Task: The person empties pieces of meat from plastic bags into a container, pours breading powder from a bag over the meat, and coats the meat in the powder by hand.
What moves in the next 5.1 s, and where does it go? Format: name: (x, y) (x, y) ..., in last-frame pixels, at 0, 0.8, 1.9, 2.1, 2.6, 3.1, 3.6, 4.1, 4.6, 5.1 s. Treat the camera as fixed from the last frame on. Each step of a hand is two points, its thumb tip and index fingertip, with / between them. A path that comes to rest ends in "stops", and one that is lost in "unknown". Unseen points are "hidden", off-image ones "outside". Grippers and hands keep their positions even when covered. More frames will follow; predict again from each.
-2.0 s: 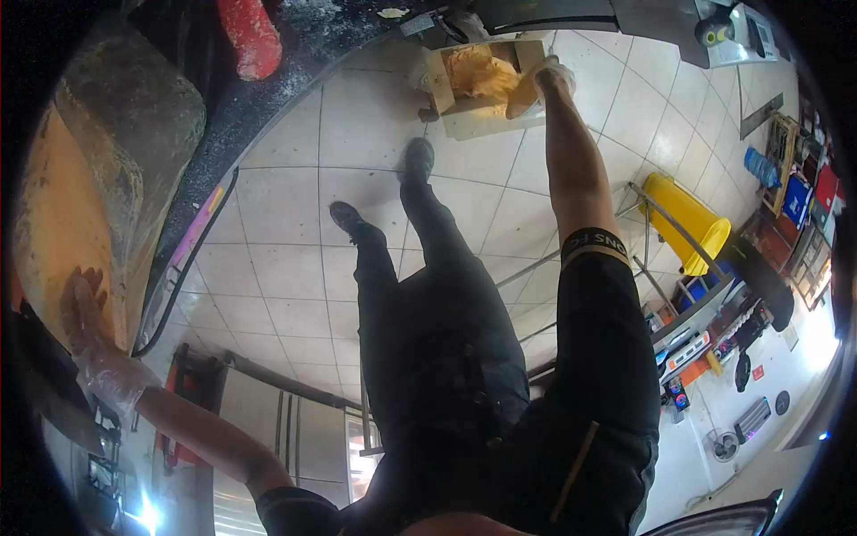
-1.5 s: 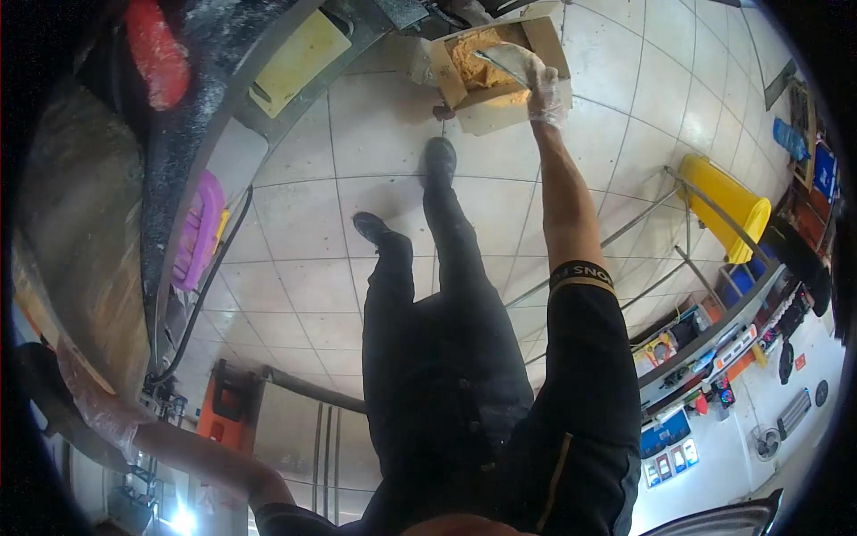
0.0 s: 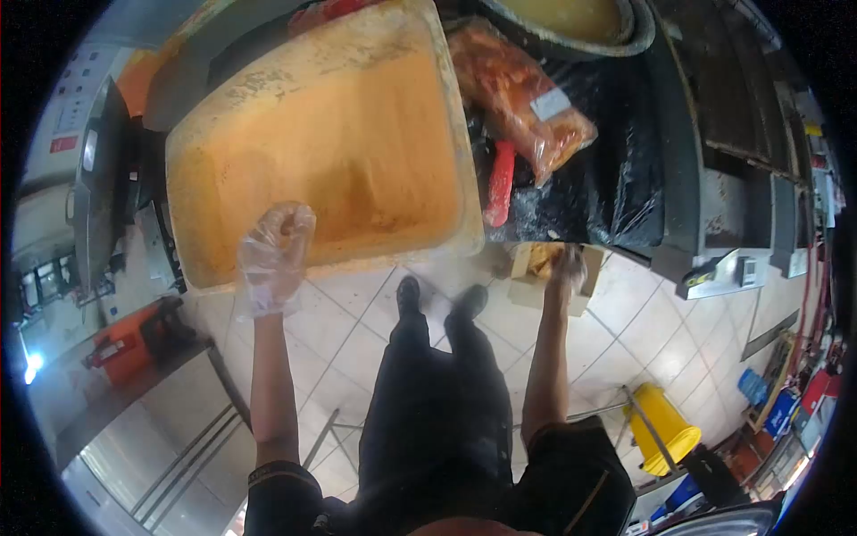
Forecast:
orange-stained rectangular plastic tub: (328, 150) (276, 152) (296, 155) stops
clear meat bag with white label: (522, 100) (519, 78) (609, 90) (635, 101) (632, 136) (602, 137) (628, 104) (623, 82) (589, 119) (620, 129)
left hand: (307, 215)/(301, 211) (297, 226)/(298, 218) (598, 53)/(592, 44) (665, 53)/(632, 59) (696, 66)/(648, 93) (650, 46)/(615, 41) (645, 82)/(639, 30) (583, 15)/outside (570, 30)/(568, 25) (623, 39)/(612, 36)
right hand: (561, 255)/(568, 252) (506, 78)/(530, 70) (585, 111)/(622, 68) (621, 113)/(646, 90) (617, 86)/(630, 77) (629, 41)/(619, 44) (637, 62)/(654, 68) (686, 43)/(664, 20) (648, 107)/(642, 101) (660, 127)/(671, 106)

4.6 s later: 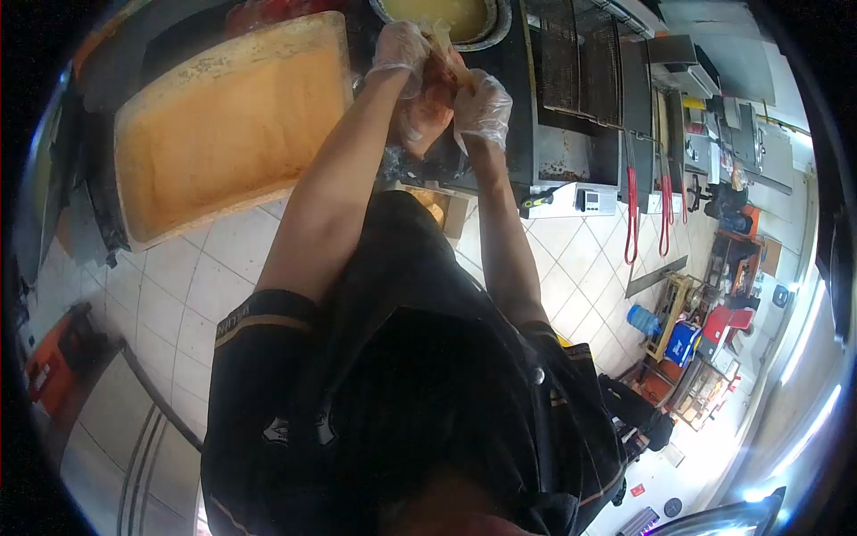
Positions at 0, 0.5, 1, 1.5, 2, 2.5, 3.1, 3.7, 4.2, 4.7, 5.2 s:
clear meat bag with white label: (431, 96) (447, 101) (449, 103) (450, 110) (448, 108) (444, 105) (441, 110) (416, 115) (443, 113) (441, 108) (461, 77)
piece of raw meat: hidden hidden hidden hidden hidden (515, 100) (389, 296) (274, 131) stops
left hand: (430, 42)/(430, 37) (459, 48)/(455, 46) (453, 126)/(439, 80) (460, 102)/(457, 97) (455, 101)/(453, 96) (454, 98)/(452, 92) (457, 101)/(451, 81) (464, 95)/(456, 78) (470, 104)/(469, 90) (469, 102)/(467, 84) (478, 96)/(465, 50)
right hand: (467, 87)/(465, 84) (471, 98)/(482, 85) (485, 83)/(478, 73) (486, 105)/(478, 92) (480, 105)/(474, 94) (499, 104)/(508, 89) (351, 152)/(349, 140) (420, 74)/(414, 65) (496, 108)/(498, 106) (478, 118)/(477, 99) (480, 117)/(480, 79)

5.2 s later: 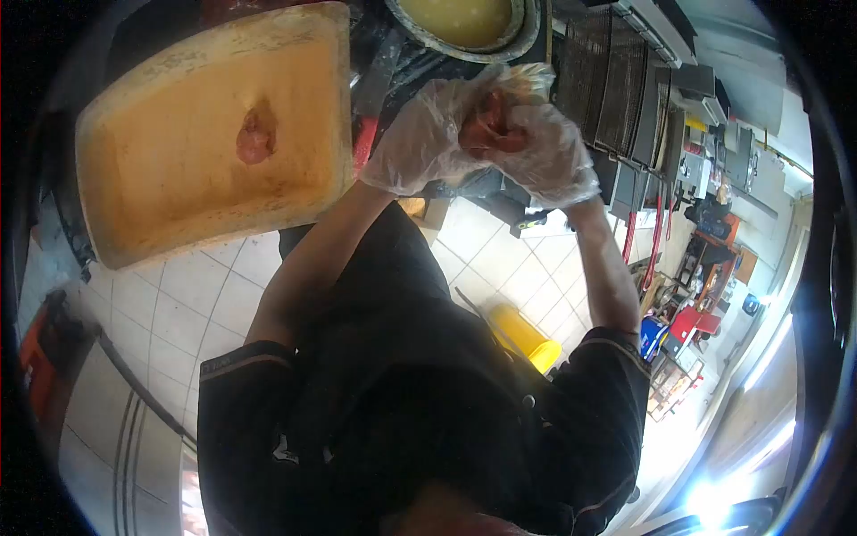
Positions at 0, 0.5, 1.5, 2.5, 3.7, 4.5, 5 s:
clear meat bag with white label: (489, 118) (337, 119) (197, 166) (195, 151) (227, 151) (241, 131) (230, 143)
left hand: (509, 154)/(507, 97) (270, 182)/(220, 145) (133, 106)/(163, 94) (178, 114)/(178, 101) (211, 83)/(213, 86) (210, 113)/(241, 98) (168, 149)/(189, 141)
right hand: (499, 161)/(506, 116) (572, 201)/(586, 110) (161, 110)/(186, 95) (171, 168)/(173, 138) (210, 176)/(215, 166) (251, 139)/(247, 120) (226, 111)/(233, 100)

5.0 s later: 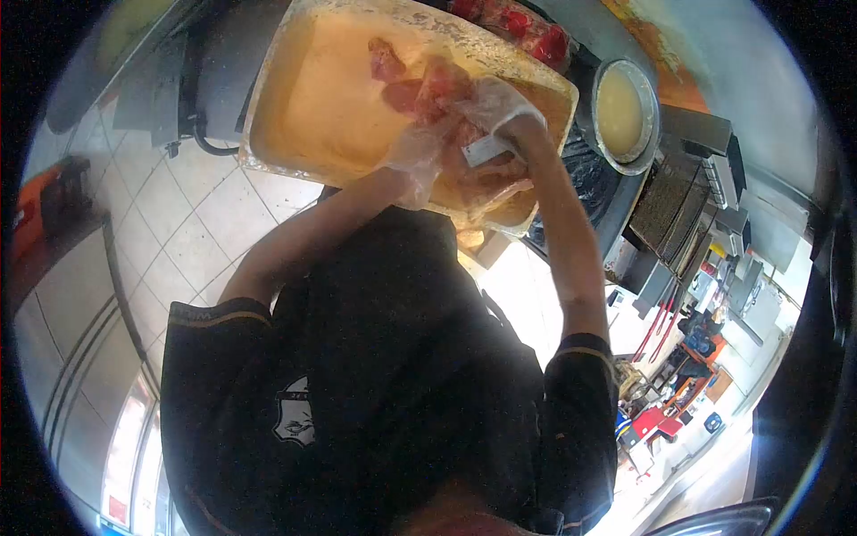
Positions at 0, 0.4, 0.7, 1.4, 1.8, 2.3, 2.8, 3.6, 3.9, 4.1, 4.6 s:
clear meat bag with white label: (471, 137) (455, 133) (468, 120) (458, 103) (454, 103) (472, 104) (464, 100) (507, 152) (555, 200) (541, 293) (488, 268)
left hand: (448, 108)/(456, 113) (420, 89)/(443, 89) (436, 98)/(454, 102) (453, 109)/(467, 94) (458, 100)/(478, 95) (461, 114)/(475, 107) (498, 165)/(499, 130) (481, 171)/(496, 138) (522, 187)/(521, 160) (467, 111)/(481, 84) (439, 74)/(433, 66)
right hand: (463, 104)/(462, 97) (476, 135)/(462, 109) (470, 117)/(472, 99) (495, 101)/(503, 86) (474, 83)/(488, 78) (481, 69)/(483, 61) (490, 80)/(498, 76) (534, 182)/(551, 152) (557, 256)/(595, 226) (539, 331)/(556, 315) (494, 269)/(502, 269)

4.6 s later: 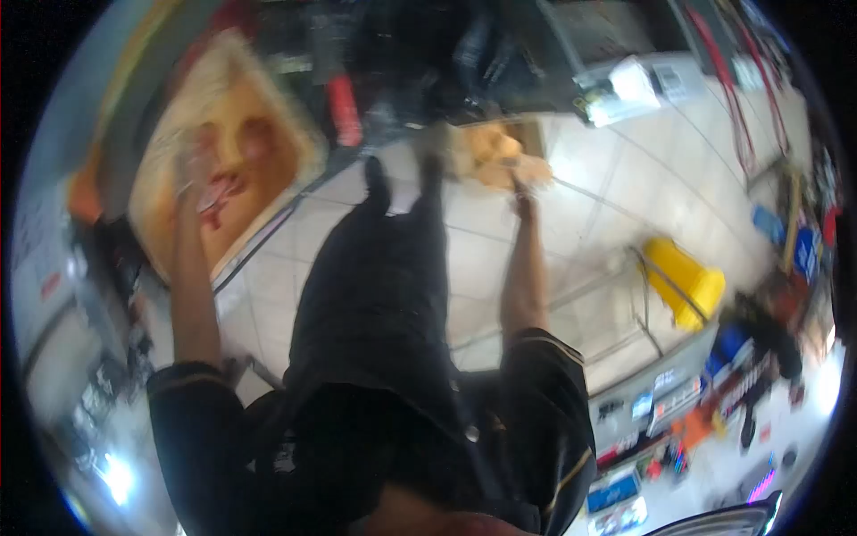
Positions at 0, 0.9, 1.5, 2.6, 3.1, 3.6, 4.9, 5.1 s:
orange-stained rectangular plastic tub: (225, 161) (234, 171) (226, 165) (206, 174) stops
clear meat bag with white label: (513, 172) (492, 152) stops
red printed meat bag: (214, 33) (214, 33) (216, 37) (109, 169) (109, 124) (272, 26) (391, 45) (403, 53)
left hand: (207, 143)/(205, 142) (189, 66)/(189, 65) (210, 9)/(212, 15) (47, 195)/(70, 184) unknown
right hand: (512, 170)/(525, 161) (250, 102)/(252, 86) (233, 145)/(234, 127) (95, 186)/(100, 167) (99, 153)/(100, 146) (230, 68)/(262, 33) (394, 50)/(399, 55) (429, 49)/(461, 51)

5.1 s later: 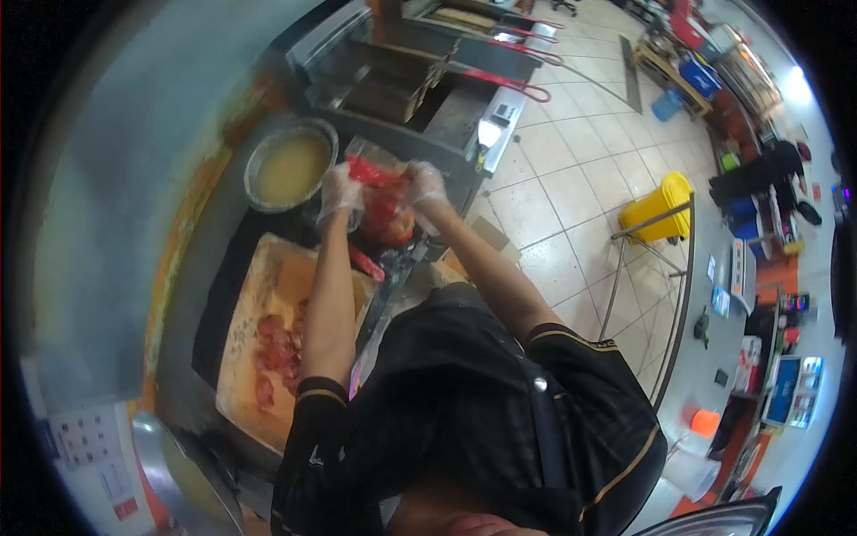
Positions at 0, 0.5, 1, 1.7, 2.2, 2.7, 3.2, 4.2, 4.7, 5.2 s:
red printed meat bag: (382, 198) (389, 194) (401, 190) (398, 202) (393, 190) (312, 298) (296, 362) (271, 395) (269, 389) hidden
left hand: (365, 171)/(360, 168) (372, 174)/(368, 165) (382, 161)/(381, 158) (401, 203)/(379, 200) (389, 200)/(375, 196) (304, 317)/(304, 313) (287, 377)/(289, 364) unknown
right hand: (393, 187)/(405, 180) (388, 197)/(390, 195) (406, 188)/(408, 186) (409, 192)/(409, 185) (409, 186)/(405, 184) (296, 254)/(295, 268) (294, 324)/(295, 318) (285, 361)/(275, 360) (283, 347)/(268, 345) (313, 336)/(301, 332)

